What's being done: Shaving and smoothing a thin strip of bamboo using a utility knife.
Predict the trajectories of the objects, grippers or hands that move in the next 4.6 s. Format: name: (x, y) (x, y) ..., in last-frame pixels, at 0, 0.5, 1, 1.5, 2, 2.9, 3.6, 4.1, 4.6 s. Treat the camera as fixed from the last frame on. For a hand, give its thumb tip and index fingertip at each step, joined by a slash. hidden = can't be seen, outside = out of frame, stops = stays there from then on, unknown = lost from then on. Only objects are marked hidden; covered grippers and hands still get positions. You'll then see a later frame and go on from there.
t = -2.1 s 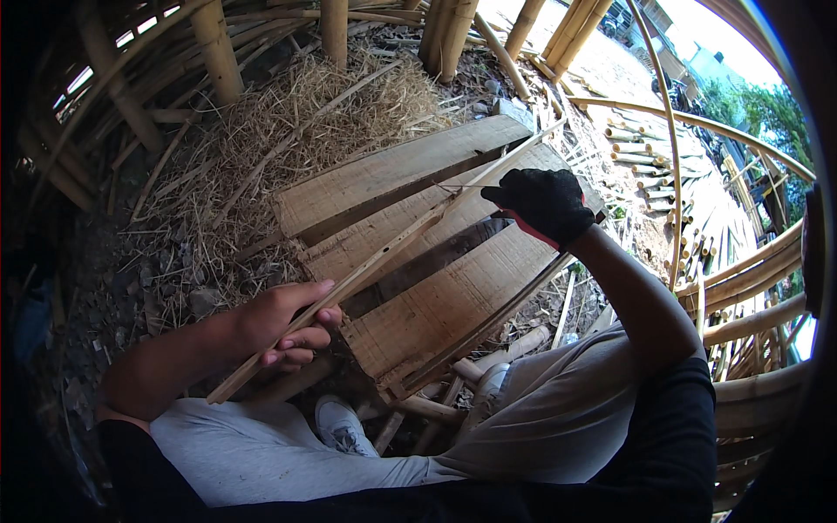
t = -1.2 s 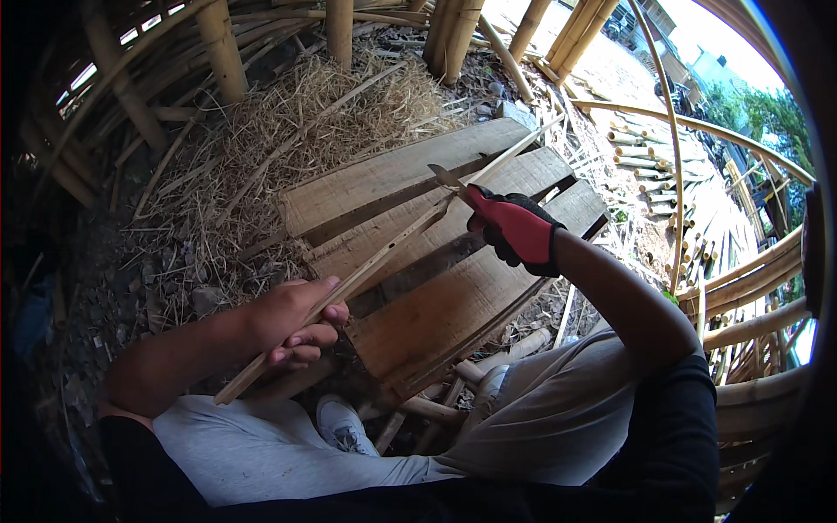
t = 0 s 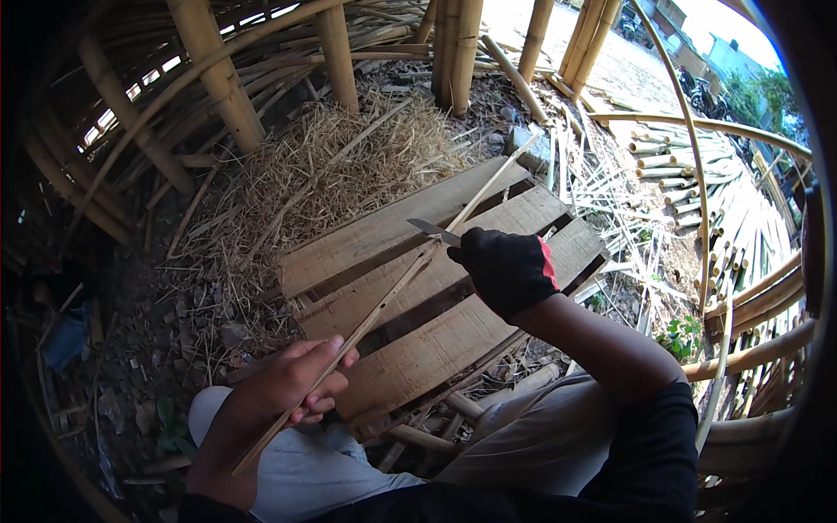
long thin bamboo strip: (403, 282) (401, 300) (389, 297) (391, 300) (391, 298) (395, 301) (401, 305) (396, 310) (394, 304)
pink-handled utility knife: (454, 241) (455, 264) (445, 245) (440, 259) (446, 248) (448, 247) (436, 271) (442, 263) (438, 242)
left hand: (338, 339)/(350, 371) (348, 366)/(349, 397) (331, 352)/(339, 387) (335, 355)/(343, 392) (331, 349)/(340, 386) (330, 352)/(341, 390) (335, 361)/(350, 400) (334, 361)/(349, 399) (329, 353)/(343, 392)
right hand: (458, 253)/(477, 255) (463, 278)/(473, 281) (452, 259)/(458, 257) (444, 272)/(455, 274) (450, 263)/(457, 260) (452, 264)/(457, 258) (440, 279)/(445, 283) (453, 283)/(451, 274) (443, 264)/(441, 250)

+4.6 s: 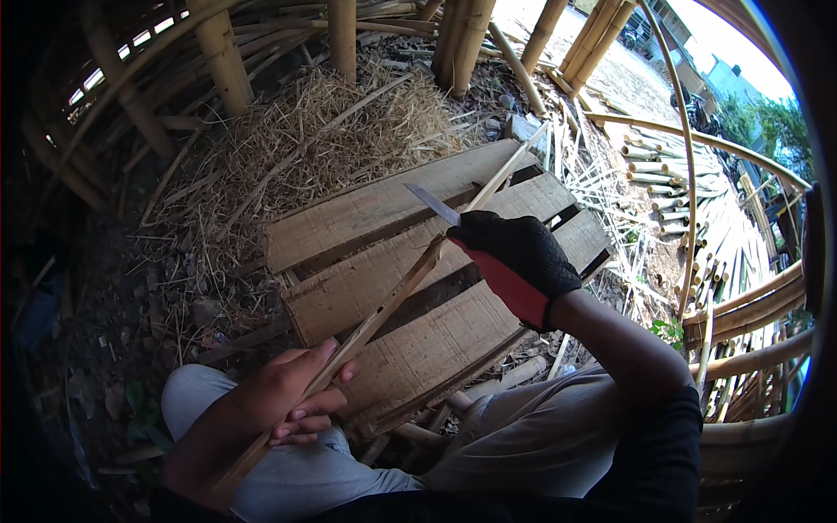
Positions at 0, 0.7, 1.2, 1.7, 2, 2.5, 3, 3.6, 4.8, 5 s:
long thin bamboo strip: (408, 284) (411, 278) (398, 268) (400, 278) (400, 281) (400, 287) (400, 288) (399, 290) (399, 267) (398, 268)
pink-handled utility knife: (454, 218) (460, 209) (513, 241) hidden hidden hidden (507, 274) stops
left hand: (329, 340)/(345, 386) (331, 335)/(347, 382) (320, 328)/(336, 372) (335, 341)/(342, 381) (336, 344)/(339, 382) (340, 350)/(342, 382) (334, 348)/(342, 387) (309, 350)/(321, 389) (316, 331)/(327, 374) (316, 331)/(329, 375)
right hand: (462, 242)/(456, 227) (469, 225)/(464, 218) (503, 243)/(525, 255) (439, 263)/(440, 231) (436, 267)/(439, 239) (436, 258)/(429, 209) (437, 256)/(423, 217) (434, 246)/(423, 227) (480, 213)/(461, 207) (485, 205)/(463, 192)

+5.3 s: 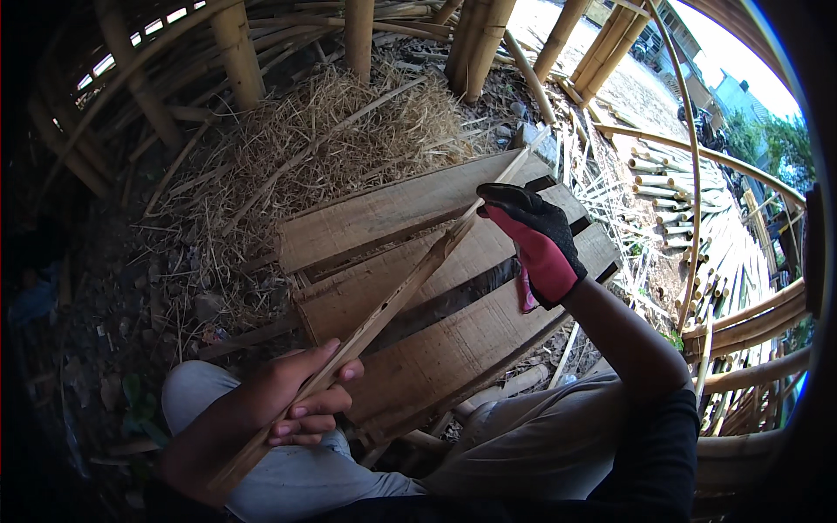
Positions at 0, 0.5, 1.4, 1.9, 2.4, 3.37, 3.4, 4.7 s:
long thin bamboo strip: (418, 276) (415, 291) (403, 277) (406, 272) (387, 268) (372, 261) (374, 261) (368, 257)
pink-handled utility knife: (523, 282) (523, 282) (523, 282) (523, 282) (520, 254) (461, 252) (486, 238) (416, 303)
left hand: (333, 338)/(345, 382) (344, 345)/(354, 392) (328, 333)/(339, 379) (327, 329)/(338, 375) (312, 328)/(326, 368) (297, 320)/(312, 365) (296, 321)/(312, 366) (284, 324)/(300, 368)
right hand: (498, 221)/(485, 197) (453, 253)/(460, 235) (477, 267)/(456, 242) (490, 242)/(464, 218) (510, 272)/(538, 278) (493, 275)/(466, 254) (508, 261)/(485, 237) (456, 313)/(421, 294)

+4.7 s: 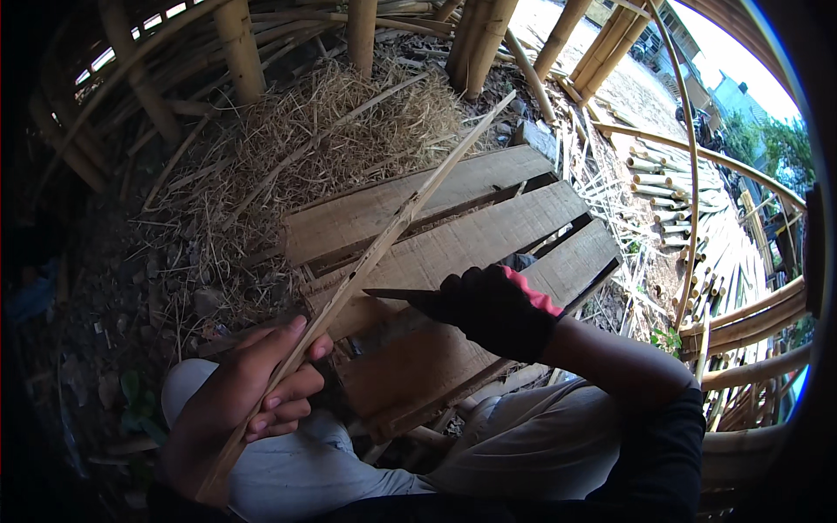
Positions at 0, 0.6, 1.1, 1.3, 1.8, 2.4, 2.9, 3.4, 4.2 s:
long thin bamboo strip: (378, 250) (366, 248) (379, 256) (395, 267) (433, 278) (436, 282) (432, 275) (421, 278) (424, 272)
pink-handled utility knife: (421, 297) (500, 225) (476, 227) (486, 233) (482, 230) (543, 211) (571, 214) (556, 235) (494, 244)
left hand: (291, 319)/(308, 365) (284, 317)/(305, 363) (294, 326)/(310, 374) (312, 336)/(325, 381) (350, 351)/(358, 388) (350, 352)/(387, 386) (340, 345)/(384, 380) (333, 347)/(378, 385) (288, 363)/(309, 413)
right hand: (461, 307)/(425, 288) (532, 250)/(512, 219) (506, 248)/(491, 218) (508, 252)/(505, 221) (525, 237)/(533, 217) (553, 226)/(555, 229) (596, 221)/(589, 218) (578, 234)/(579, 235) (509, 245)/(493, 196)

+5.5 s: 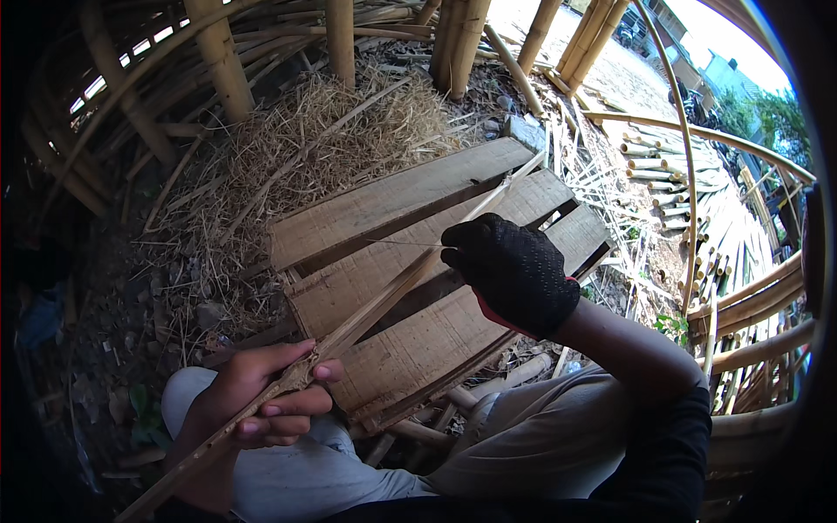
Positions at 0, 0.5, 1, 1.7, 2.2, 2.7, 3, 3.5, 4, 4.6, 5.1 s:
long thin bamboo strip: (366, 316) (373, 320) (380, 323) (389, 326) (387, 328) (381, 333) (380, 330) (378, 327) (388, 318) (397, 308) (391, 317)
pink-handled utility knife: (441, 247) (469, 241) (411, 304) (433, 280) (470, 232) (453, 256) (455, 256) (476, 220) (505, 190) (513, 184) (514, 181)
left hand: (302, 339)/(312, 376) (322, 341)/(331, 375) (339, 340)/(346, 370) (347, 341)/(355, 387) (341, 349)/(349, 389) (339, 359)/(341, 388) (337, 358)/(341, 390) (328, 357)/(330, 389) (323, 359)/(324, 390) (324, 352)/(325, 385) (327, 353)/(331, 387)
right hand: (456, 257)/(456, 242) (472, 259)/(465, 254) (435, 324)/(420, 310) (461, 298)/(447, 288) (481, 267)/(464, 256) (477, 265)/(454, 253) (484, 262)/(467, 251) (498, 242)/(477, 230) (505, 223)/(503, 217) (500, 215)/(512, 215) (501, 204)/(508, 200)

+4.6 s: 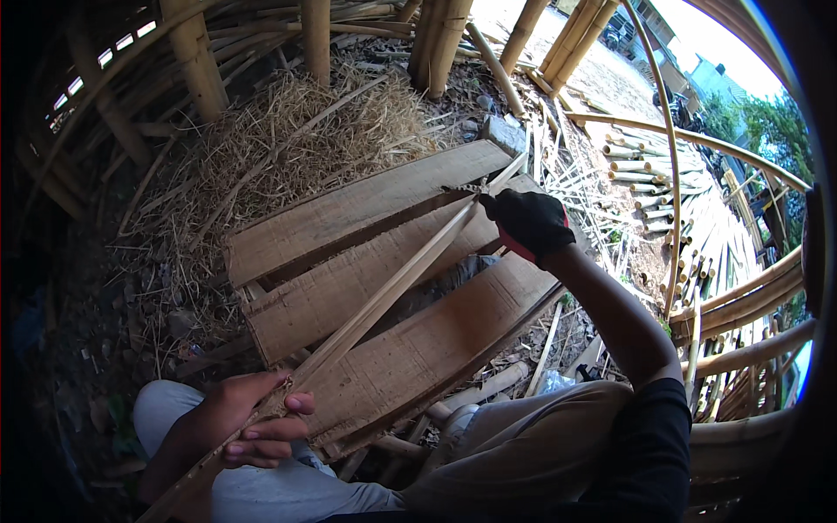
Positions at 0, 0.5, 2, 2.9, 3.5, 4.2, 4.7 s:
pink-handled utility knife: (481, 191) (482, 187) (431, 261) (413, 278) (415, 275) (435, 243) (496, 190)
left hand: (278, 380)/(280, 415) (281, 380)/(285, 417) (291, 379)/(303, 421) (305, 372)/(313, 412) (302, 374)/(307, 416) (297, 378)/(304, 420) (299, 371)/(310, 413)
right hand: (467, 224)/(480, 223) (468, 213)/(476, 207) (436, 289)/(433, 277) (432, 298)/(415, 286) (446, 281)/(427, 263) (449, 257)/(454, 247) (486, 215)/(487, 211)

